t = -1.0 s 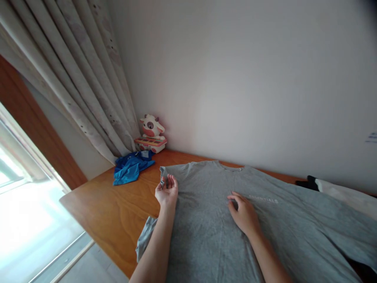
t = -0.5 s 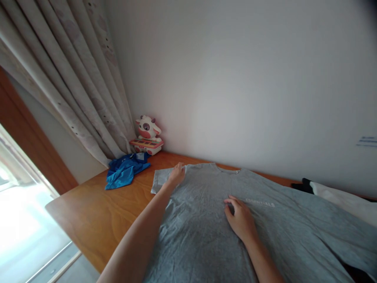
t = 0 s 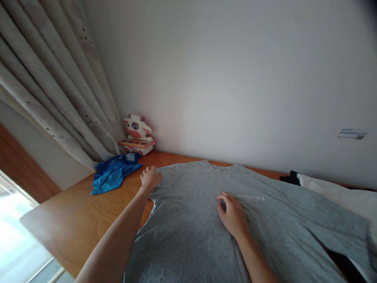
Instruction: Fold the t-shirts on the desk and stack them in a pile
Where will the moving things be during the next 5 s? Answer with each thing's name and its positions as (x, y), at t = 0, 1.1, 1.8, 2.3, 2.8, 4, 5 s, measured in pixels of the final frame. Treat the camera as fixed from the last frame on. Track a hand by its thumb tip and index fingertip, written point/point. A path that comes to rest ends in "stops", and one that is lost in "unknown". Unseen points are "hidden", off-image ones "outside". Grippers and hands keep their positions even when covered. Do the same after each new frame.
gray t-shirt: (221, 228) (220, 234) (217, 229) (217, 231) (215, 231) (235, 227) (239, 235)
left hand: (160, 173)/(155, 168) (176, 202)/(182, 197) (181, 209)/(188, 197) (183, 214)/(185, 196) (184, 202)/(185, 201) (191, 175)/(191, 170) (200, 193)/(196, 182)
right hand: (221, 203)/(217, 199) (220, 202)/(217, 198) (200, 180)/(201, 182) (200, 182)/(205, 178) (205, 185)/(207, 178) (186, 202)/(189, 194) (211, 194)/(205, 195)

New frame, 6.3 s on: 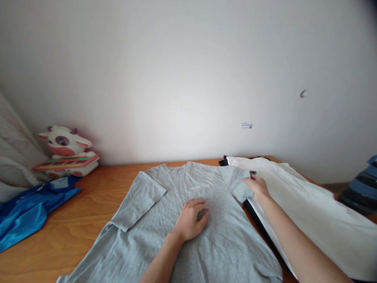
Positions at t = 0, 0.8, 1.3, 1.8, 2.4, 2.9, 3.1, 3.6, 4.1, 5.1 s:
gray t-shirt: (191, 224) (181, 228) (174, 223) (170, 220) (168, 220) (170, 226) (174, 228) (174, 228) (174, 228) (183, 231)
left hand: (206, 215)/(210, 209) (202, 213)/(206, 198) (226, 238)/(228, 219) (225, 239)/(228, 222) (219, 231)/(223, 227) (183, 191)/(187, 196) (170, 187)/(172, 186) (162, 196)/(153, 185) (159, 191)/(155, 195) (78, 275)/(83, 272)
right hand: (241, 175)/(242, 172) (226, 209)/(224, 211) (209, 176)/(207, 171) (205, 171)/(207, 170) (197, 178)/(204, 171) (195, 185)/(204, 177) (200, 183)/(208, 176) (196, 183)/(207, 176) (199, 184)/(200, 185) (263, 255)/(258, 242)

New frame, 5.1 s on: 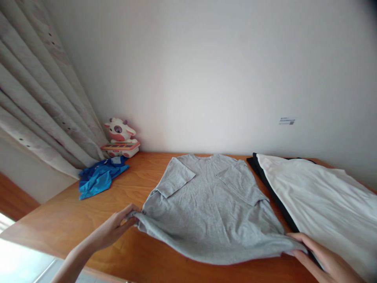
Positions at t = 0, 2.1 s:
left hand: (138, 217)/(140, 218) (163, 207)/(165, 197)
right hand: (293, 250)/(289, 239) (268, 237)/(263, 217)

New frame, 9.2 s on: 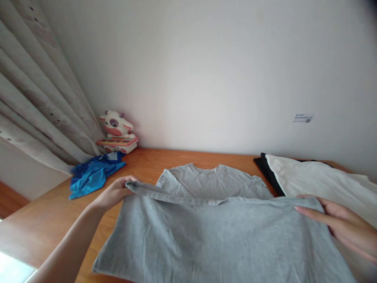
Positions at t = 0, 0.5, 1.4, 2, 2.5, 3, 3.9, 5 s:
gray t-shirt: (215, 222) (216, 210) (219, 202) (219, 209) (219, 222) (216, 223) (206, 219) (206, 219)
left hand: (143, 194)/(140, 193) (165, 167)/(162, 170) (149, 214)/(131, 224) (133, 208)/(126, 204) (132, 225)/(136, 214) (207, 232)/(202, 204) (174, 184)/(170, 174) (199, 184)/(201, 178)
right hand: (293, 206)/(295, 204) (269, 176)/(271, 179) unknown

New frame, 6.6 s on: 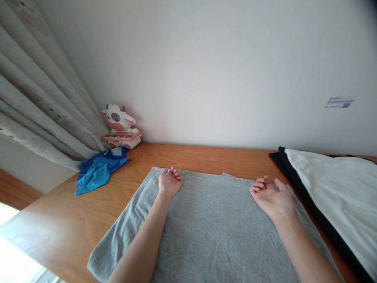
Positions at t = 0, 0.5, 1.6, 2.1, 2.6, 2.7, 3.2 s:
gray t-shirt: (212, 228) (212, 228) (212, 228) (214, 232) (261, 241) (306, 243) outside
left hand: (170, 169)/(172, 168) (171, 168)/(173, 169) (164, 168)/(163, 168) (171, 183)/(165, 177) (195, 158)/(192, 158) (209, 145)/(206, 146) outside
right hand: (272, 180)/(268, 179) (271, 181)/(268, 180) (261, 189)/(261, 189) (271, 216)/(279, 211) (363, 271)/outside outside outside

